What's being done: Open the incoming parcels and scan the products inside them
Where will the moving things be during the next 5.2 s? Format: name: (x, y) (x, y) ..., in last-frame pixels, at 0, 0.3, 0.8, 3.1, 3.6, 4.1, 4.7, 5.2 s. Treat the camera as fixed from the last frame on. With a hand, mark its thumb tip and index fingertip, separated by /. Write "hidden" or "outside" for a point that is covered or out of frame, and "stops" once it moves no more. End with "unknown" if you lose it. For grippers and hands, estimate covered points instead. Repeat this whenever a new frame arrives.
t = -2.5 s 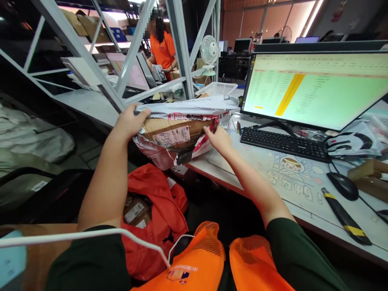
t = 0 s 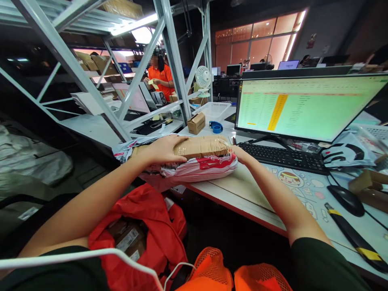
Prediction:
white plastic mailer bag: (185, 170) (187, 171) (183, 169) (175, 142) (178, 150) (181, 160) (181, 150) (181, 150)
flat brown cardboard box: (193, 149) (199, 148) (200, 148) (234, 213) (230, 211) (226, 208) (226, 186) (229, 175)
left hand: (186, 159)/(189, 137) (185, 152)/(190, 135) (187, 149)/(189, 132) (139, 148)/(143, 148) unknown
right hand: (222, 150)/(220, 150) (234, 160)/(225, 158) (238, 173)/(235, 170) (272, 212)/(266, 208) unknown

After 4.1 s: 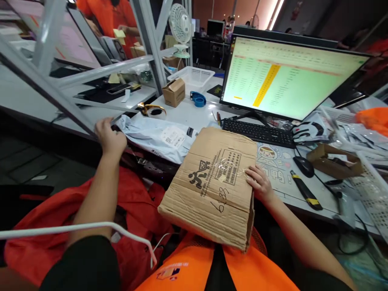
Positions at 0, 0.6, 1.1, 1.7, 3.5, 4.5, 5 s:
white plastic mailer bag: (159, 137) (165, 125) stops
flat brown cardboard box: (213, 184) (214, 163) (220, 152) (214, 157) (204, 162) (201, 161) (202, 158)
black and yellow utility knife: (305, 191) (305, 191) (305, 191) (308, 183) (270, 142) (282, 152) (289, 165)
left hand: (126, 131)/(120, 121) (189, 200)/(194, 169) (225, 186)/(230, 165) (217, 197)/(221, 187) (200, 204)/(194, 212) (193, 199)/(195, 199) (213, 190)/(209, 170)
right hand: (247, 182)/(244, 181) (242, 161)/(236, 152) (242, 155)/(235, 143) (301, 185)/(299, 179) (266, 146)/(263, 147) (277, 155)/(276, 157) (238, 185)/(232, 179)

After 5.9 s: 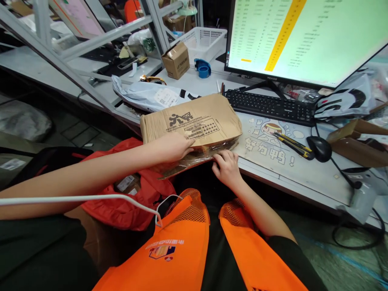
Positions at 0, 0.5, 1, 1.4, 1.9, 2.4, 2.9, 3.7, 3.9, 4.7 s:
flat brown cardboard box: (191, 129) (189, 134) (188, 128) (190, 130) (184, 130) (192, 119) (195, 119) (201, 119) (199, 118) (195, 118)
black and yellow utility knife: (295, 145) (295, 145) (295, 145) (295, 145) (295, 145) (295, 145) (288, 139) (232, 162) (229, 162) (223, 164)
left hand: (192, 148)/(192, 142) (186, 141)/(187, 142) (212, 153)/(203, 141) (210, 135)/(203, 134) (197, 127)/(197, 132) (185, 127)/(183, 128) (224, 148)/(222, 138) (217, 154)/(217, 153) (216, 153)/(215, 155) (213, 157)/(211, 156)
right hand: (214, 161)/(212, 156) (216, 168)/(213, 167) (231, 150)/(231, 146) (231, 141)/(230, 144) (230, 151)/(230, 158) (244, 162)/(240, 160) (281, 141)/(290, 141) (231, 164)/(231, 165) (228, 165)/(229, 165) (223, 168)/(225, 169)

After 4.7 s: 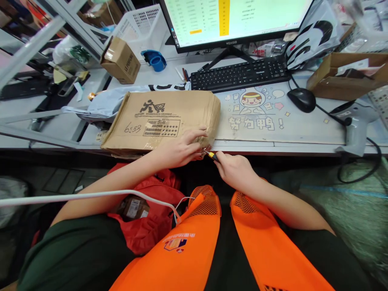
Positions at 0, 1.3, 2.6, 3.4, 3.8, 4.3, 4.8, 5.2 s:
flat brown cardboard box: (162, 121) (159, 122) (164, 121) (170, 131) (166, 131) (162, 132) (165, 130) (173, 130)
black and yellow utility knife: (215, 157) (213, 157) (249, 160) (219, 173) (170, 191) (189, 164) (282, 130) (290, 134)
left hand: (201, 154)/(198, 154) (204, 157)/(198, 154) (113, 151)/(114, 149) (166, 177)/(136, 165) (158, 173)/(158, 166) (159, 179)/(157, 181) (164, 176)/(158, 173) (169, 169)/(160, 162)
right hand: (216, 161)/(219, 159) (216, 161)/(219, 158) (244, 160)/(246, 153) (217, 173)/(221, 163) (180, 190)/(180, 175) (193, 164)/(200, 156) (283, 133)/(292, 124) (206, 165)/(203, 154)

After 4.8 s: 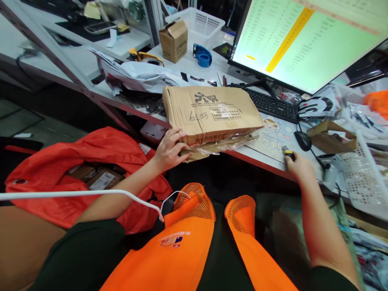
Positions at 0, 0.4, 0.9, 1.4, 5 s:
flat brown cardboard box: (212, 116) (217, 118) (233, 118) (236, 94) (220, 93)
left hand: (189, 154)/(186, 149) (193, 150)/(191, 140) (211, 124)/(203, 101) (196, 25)/(178, 43) (202, 44)/(183, 49)
right hand: (288, 158)/(294, 154) (231, 158)/(230, 148) (239, 147)/(233, 147) (255, 146)/(249, 145) (248, 136)/(254, 126)

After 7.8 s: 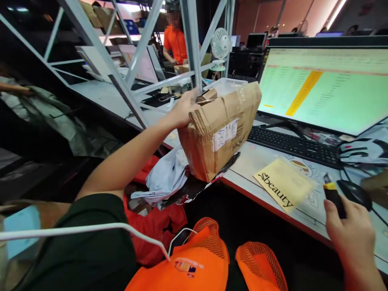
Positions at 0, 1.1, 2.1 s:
flat brown cardboard box: (221, 131) (252, 153) (258, 156)
black and yellow utility knife: (334, 199) (253, 185) (286, 188)
left hand: (204, 99)/(201, 89) (267, 124)/(254, 132) (275, 126)/(250, 132)
right hand: (326, 203)/(339, 184) (261, 197)/(259, 170) (297, 200)/(302, 179)

